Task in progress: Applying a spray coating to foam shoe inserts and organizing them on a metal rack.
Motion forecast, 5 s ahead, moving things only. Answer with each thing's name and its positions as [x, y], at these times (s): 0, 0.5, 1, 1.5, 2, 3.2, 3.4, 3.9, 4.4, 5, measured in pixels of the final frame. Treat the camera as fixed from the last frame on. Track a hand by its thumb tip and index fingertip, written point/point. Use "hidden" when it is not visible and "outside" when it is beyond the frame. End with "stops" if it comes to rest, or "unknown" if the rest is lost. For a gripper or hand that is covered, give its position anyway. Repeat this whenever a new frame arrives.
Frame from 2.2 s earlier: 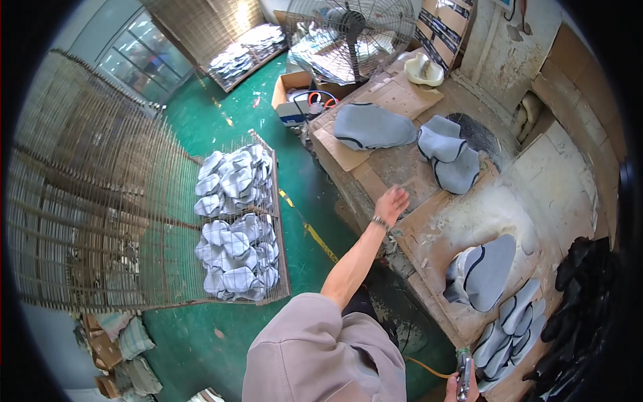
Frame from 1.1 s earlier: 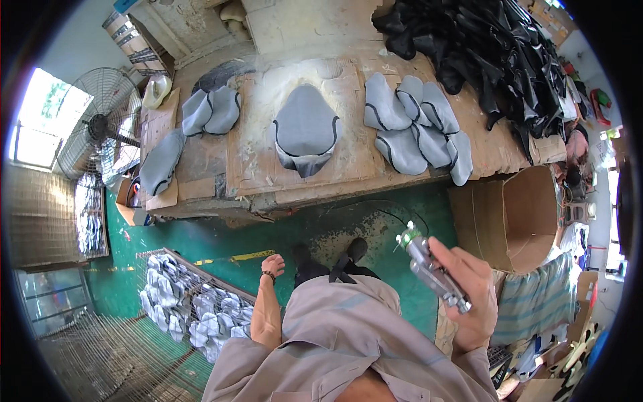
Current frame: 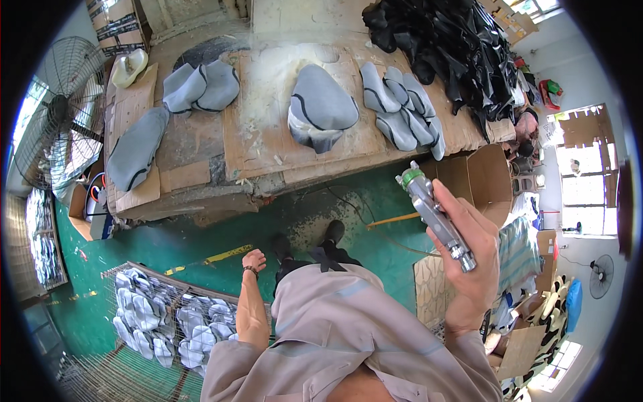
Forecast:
metal spray gun with green collar: [436, 217] [402, 270] [420, 306] [467, 271] [492, 230] [490, 181] [491, 184] [494, 204] [503, 202] [495, 195]
left hand: [259, 252]/[260, 249] [255, 266]/[256, 264] [257, 265]/[257, 263] [265, 183]/[260, 177] [293, 118]/[286, 104] [269, 237]/[267, 235] [273, 286]/[271, 286] [268, 233]/[267, 230] [301, 129]/[294, 117] [308, 107]/[304, 102]
right hand: [437, 233]/[438, 183] [417, 285]/[403, 234] [428, 320]/[430, 272] [471, 280]/[472, 246] [496, 243]/[490, 214] [492, 197]/[487, 162] [492, 199]/[491, 165] [495, 214]/[493, 186] [502, 220]/[502, 185] [496, 204]/[494, 177]

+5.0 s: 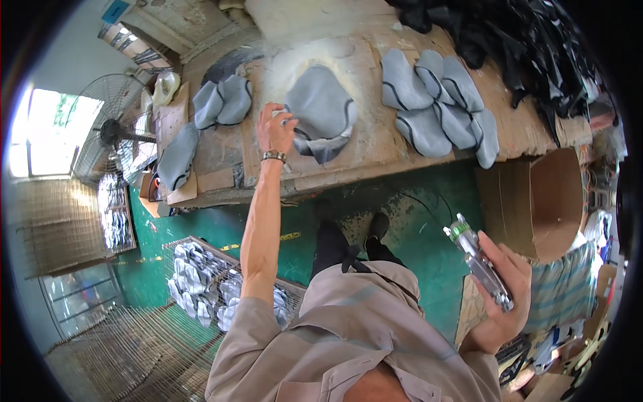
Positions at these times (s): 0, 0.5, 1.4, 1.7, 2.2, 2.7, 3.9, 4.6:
metal spray gun with green collar: [480, 264] [408, 214] [330, 168] [334, 165] [410, 246] [428, 266] [231, 335] [370, 339]
gray foam insert with black trim: [318, 103] [250, 73] [190, 117] [191, 119] [186, 117] stops
left hand: [294, 122]/[289, 116] [209, 76]/[205, 73] [182, 137]/[179, 134] [176, 147]/[177, 145] [221, 197]/[221, 194] [273, 247]/[274, 244] [278, 247]/[280, 246] [274, 108]/[272, 101]
right hand: [481, 277]/[488, 234] [405, 228]/[409, 187] [325, 187]/[332, 142] [331, 186]/[342, 132] [400, 276]/[416, 220] [419, 289]/[439, 232] [244, 349]/[220, 311] [372, 353]/[393, 309]

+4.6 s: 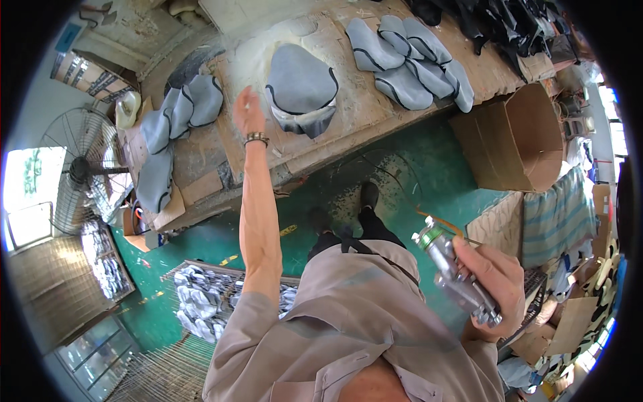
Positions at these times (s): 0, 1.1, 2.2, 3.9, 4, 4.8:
metal spray gun with green collar: [457, 273] [511, 155] [484, 181] [439, 162] [412, 161] [373, 150]
gray foam insert with black trim: [300, 79] [300, 79] [300, 79] [232, 116] [202, 133] [197, 162]
left hand: [253, 92]/[249, 86] [278, 111]/[273, 95] [280, 213]/[276, 209] [211, 124]/[204, 121] [184, 141]/[177, 138] [201, 198]/[191, 187]
right hand: [462, 290]/[472, 230] [513, 179]/[505, 126] [491, 202]/[477, 148] [448, 179]/[430, 137] [420, 179]/[399, 137] [381, 169]/[358, 125]

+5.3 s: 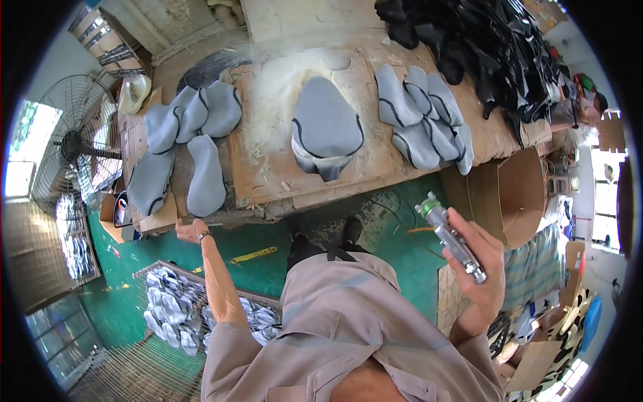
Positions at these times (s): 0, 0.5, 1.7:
metal spray gun with green collar: [451, 239] [485, 267] [344, 360]
left hand: [192, 224]/[179, 219] [254, 265]/[247, 261] [266, 278]/[263, 271]
right hand: [450, 253]/[455, 213] [490, 282]/[492, 238] [355, 365]/[345, 338]

